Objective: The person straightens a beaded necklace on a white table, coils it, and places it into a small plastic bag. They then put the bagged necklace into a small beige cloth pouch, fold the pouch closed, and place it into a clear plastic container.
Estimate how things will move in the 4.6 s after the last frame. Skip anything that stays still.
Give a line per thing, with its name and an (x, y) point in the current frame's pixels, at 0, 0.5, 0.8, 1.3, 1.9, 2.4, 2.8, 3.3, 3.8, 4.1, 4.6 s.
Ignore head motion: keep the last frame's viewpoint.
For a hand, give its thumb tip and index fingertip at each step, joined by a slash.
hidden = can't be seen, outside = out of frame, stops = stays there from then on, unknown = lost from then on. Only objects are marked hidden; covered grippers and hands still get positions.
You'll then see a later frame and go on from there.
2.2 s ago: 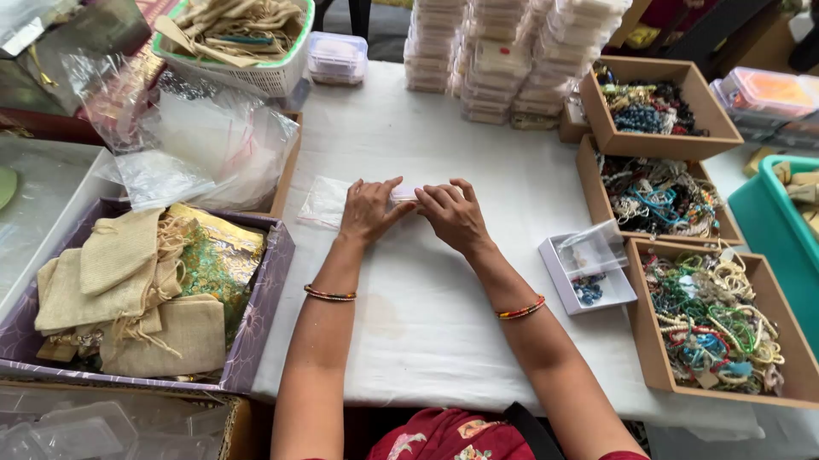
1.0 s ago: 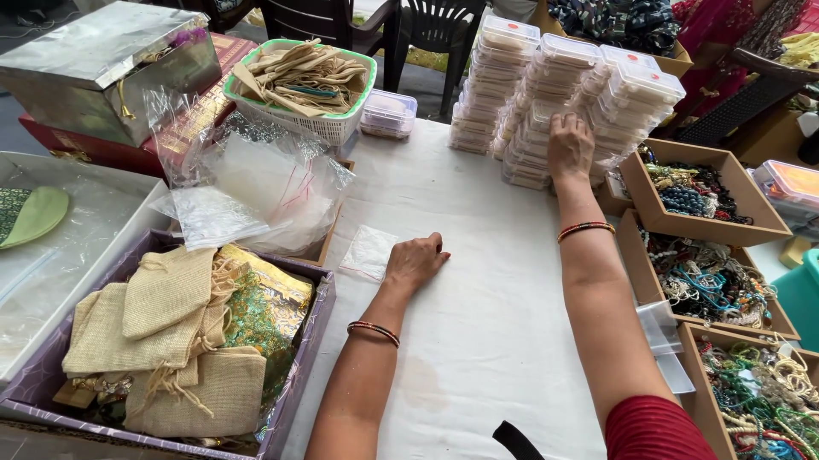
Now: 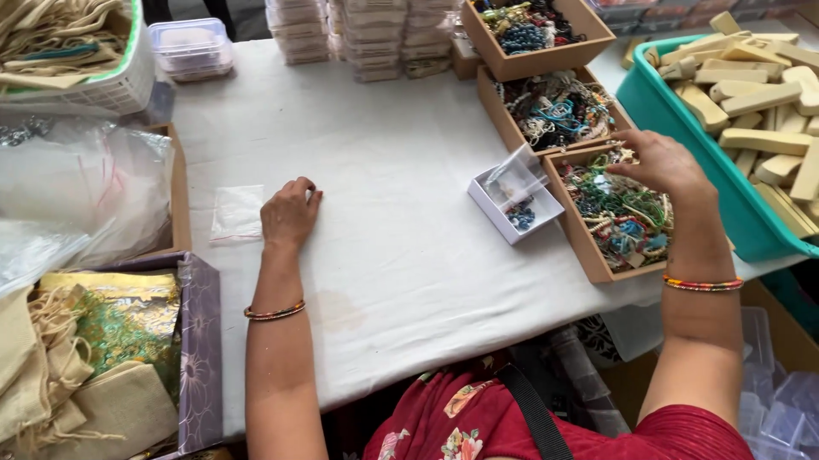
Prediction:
cream beaded necklace: hidden hidden hidden (720, 137) (367, 190) (349, 178) (335, 165) (351, 178) (360, 175) (351, 179) (343, 185)
left hand: (319, 194)/(311, 192) (322, 195)/(312, 195) (320, 195)/(310, 195) (322, 198)/(315, 197) (263, 169)/(263, 168) (316, 203)/(317, 194) (300, 206)/(288, 197) (291, 198)/(289, 195) (298, 200)/(285, 191) (336, 207)/(303, 175) (306, 202)/(298, 187)
right hand: (607, 171)/(619, 136) (592, 233)/(598, 229) (606, 218)/(612, 214) outside/(818, 37) (416, 111)/(427, 94) (376, 166)/(376, 156) (378, 157)/(380, 158) (358, 179)/(358, 152) (381, 161)/(397, 160) (352, 194)/(355, 161) (353, 210)/(353, 219)

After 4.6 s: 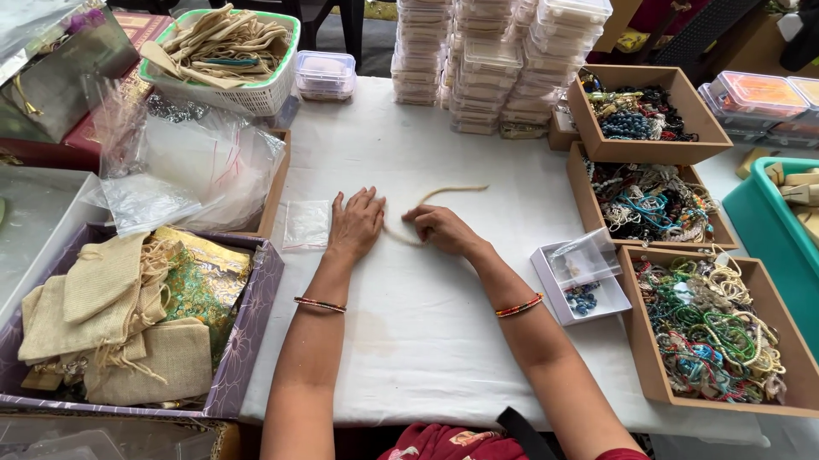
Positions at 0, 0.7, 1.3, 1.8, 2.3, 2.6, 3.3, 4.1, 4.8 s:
cream beaded necklace: (421, 204) (408, 237) (396, 230) (404, 206) (401, 209) (404, 206) (395, 207) (408, 200) (406, 202)
left hand: (384, 212)/(381, 196) (371, 214)/(386, 208) (384, 214)/(381, 210) (363, 207)/(359, 206) (351, 204)/(357, 211) (353, 222)/(356, 215) (356, 216)/(356, 214) (399, 210)/(376, 183) (413, 211)/(394, 177)
right hand: (425, 230)/(423, 238) (420, 228)/(415, 233) (407, 230)/(407, 229) (440, 200)/(444, 192) (438, 199)/(447, 203) (450, 192)/(459, 199) (409, 223)/(418, 191) (423, 214)/(436, 186) (417, 213)/(419, 184)

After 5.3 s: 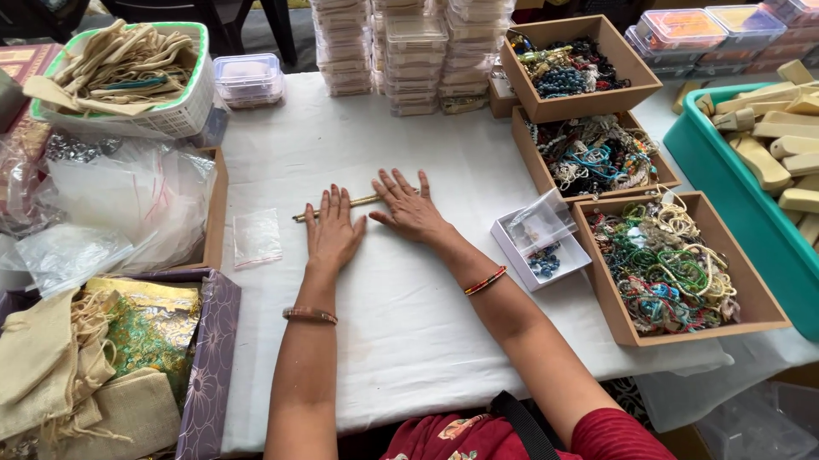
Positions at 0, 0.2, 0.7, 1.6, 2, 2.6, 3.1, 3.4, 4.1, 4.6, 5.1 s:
cream beaded necklace: (362, 201) (353, 202) (366, 207) (371, 202) (384, 179) (389, 193) (369, 196) (356, 199) (373, 197) (411, 189) (343, 190)
left hand: (366, 217)/(345, 190) (357, 206)/(322, 183) (364, 222)/(344, 192) (337, 210)/(328, 210) (292, 189)/(292, 185) (304, 198)/(302, 198) (306, 209)/(308, 204) (305, 212)/(304, 202) (310, 215)/(312, 213) (341, 215)/(336, 215) (264, 196)/(261, 199)
right hand: (371, 214)/(373, 181) (377, 209)/(370, 189) (388, 195)/(380, 178) (399, 199)/(401, 195) (431, 164)/(433, 157) (447, 154)/(475, 147) (396, 189)/(403, 152) (393, 201)/(390, 189) (396, 194)/(412, 167) (344, 238)/(338, 196) (402, 183)/(409, 184)

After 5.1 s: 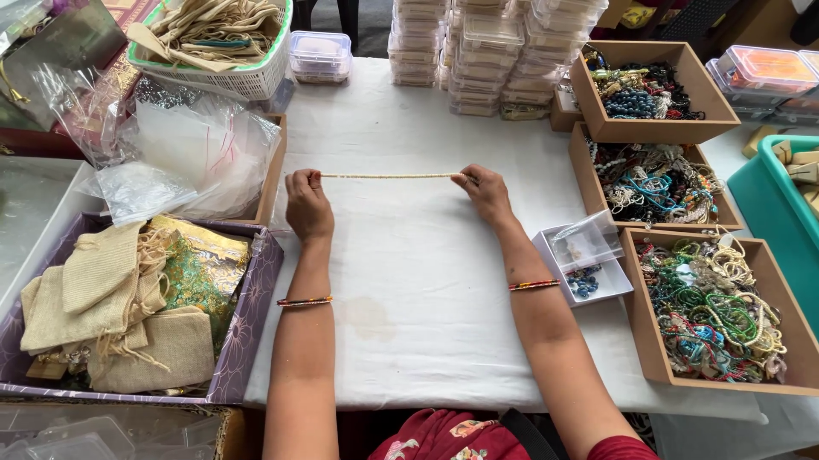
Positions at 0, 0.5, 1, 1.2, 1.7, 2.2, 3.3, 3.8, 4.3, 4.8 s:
cream beaded necklace: (394, 176) (398, 201) (384, 182) (338, 206) (400, 205) (423, 164) (445, 194) (423, 208) (429, 191) (419, 193)
left hand: (320, 171)/(316, 173) (400, 194)/(401, 218) (313, 170)/(329, 185) (290, 170)/(305, 184) (407, 202)/(400, 206) (329, 168)/(334, 194) (371, 178)/(369, 166) (424, 208)/(432, 224) (404, 199)/(412, 219) (384, 190)/(364, 199)
right hand: (452, 178)/(459, 180) (401, 205)/(407, 206) (425, 194)/(422, 190) (474, 157)/(464, 167) (406, 218)/(390, 186) (476, 167)/(473, 160) (396, 207)/(391, 201) (409, 192)/(403, 173) (436, 168)/(436, 153) (457, 167)/(459, 161)

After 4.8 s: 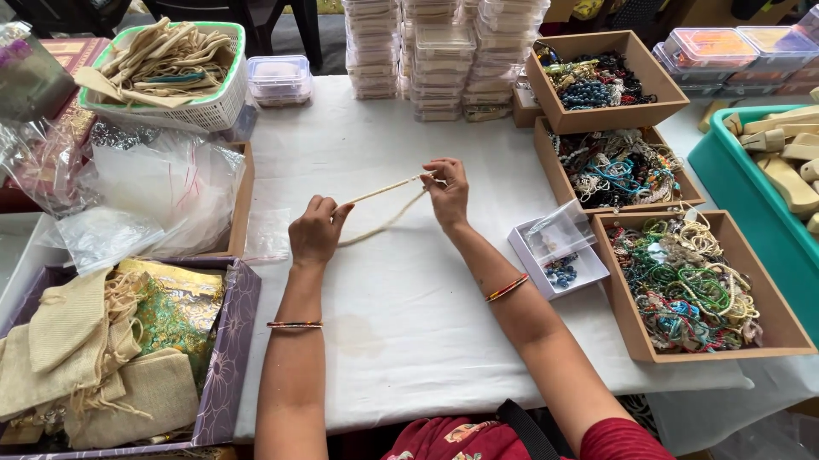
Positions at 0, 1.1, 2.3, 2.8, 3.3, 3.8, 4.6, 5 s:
cream beaded necklace: (388, 204) (381, 211) (367, 209) (373, 209) (356, 212) (430, 193) (373, 197) (386, 219)
small clear zip bag: (267, 235) (267, 235) (267, 235) (267, 235) (264, 239) (292, 228) stops
left hand: (352, 205)/(334, 217) (352, 211)/(334, 192) (355, 210)/(335, 189) (380, 223)/(369, 194) (306, 214)/(306, 212) (363, 212)/(360, 210) (324, 189)/(311, 175) (402, 227)/(387, 199)
right hand: (423, 174)/(423, 168) (429, 202)/(417, 202) (383, 231)/(385, 196) (382, 231)/(379, 199) (399, 215)/(387, 219) (382, 220)/(375, 188) (407, 198)/(410, 192) (388, 217)/(397, 212)

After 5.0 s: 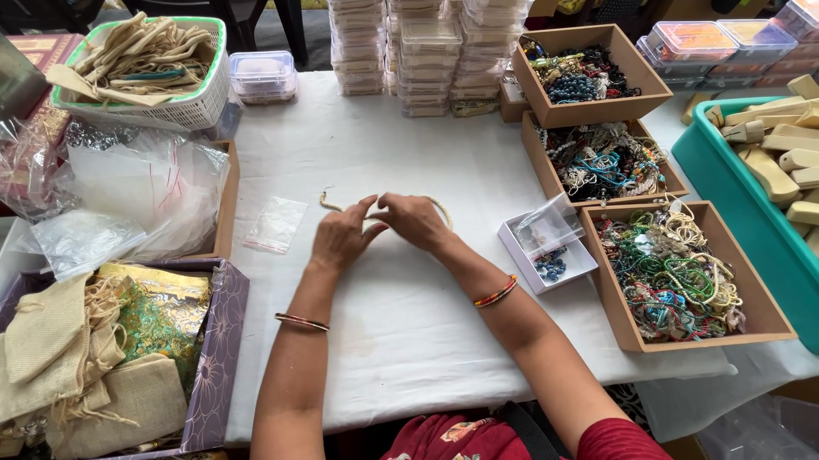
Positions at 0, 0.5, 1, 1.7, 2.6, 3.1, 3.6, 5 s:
cream beaded necklace: (372, 215) (349, 196) (363, 202) (364, 206) (377, 199) (387, 189) (392, 190) (453, 179)
left hand: (388, 223)/(374, 195) (303, 189)/(294, 189) (354, 198)/(343, 203) (340, 196)/(342, 175) (316, 211)/(318, 205) (343, 214)/(335, 188) (330, 208)/(331, 205) (374, 219)/(375, 224)
right hand: (375, 213)/(383, 207) (390, 197)/(386, 188) (384, 205)/(383, 200) (373, 217)/(370, 212) (391, 199)/(393, 193) (406, 197)/(403, 186) (407, 186)/(426, 158) (375, 206)/(377, 200)

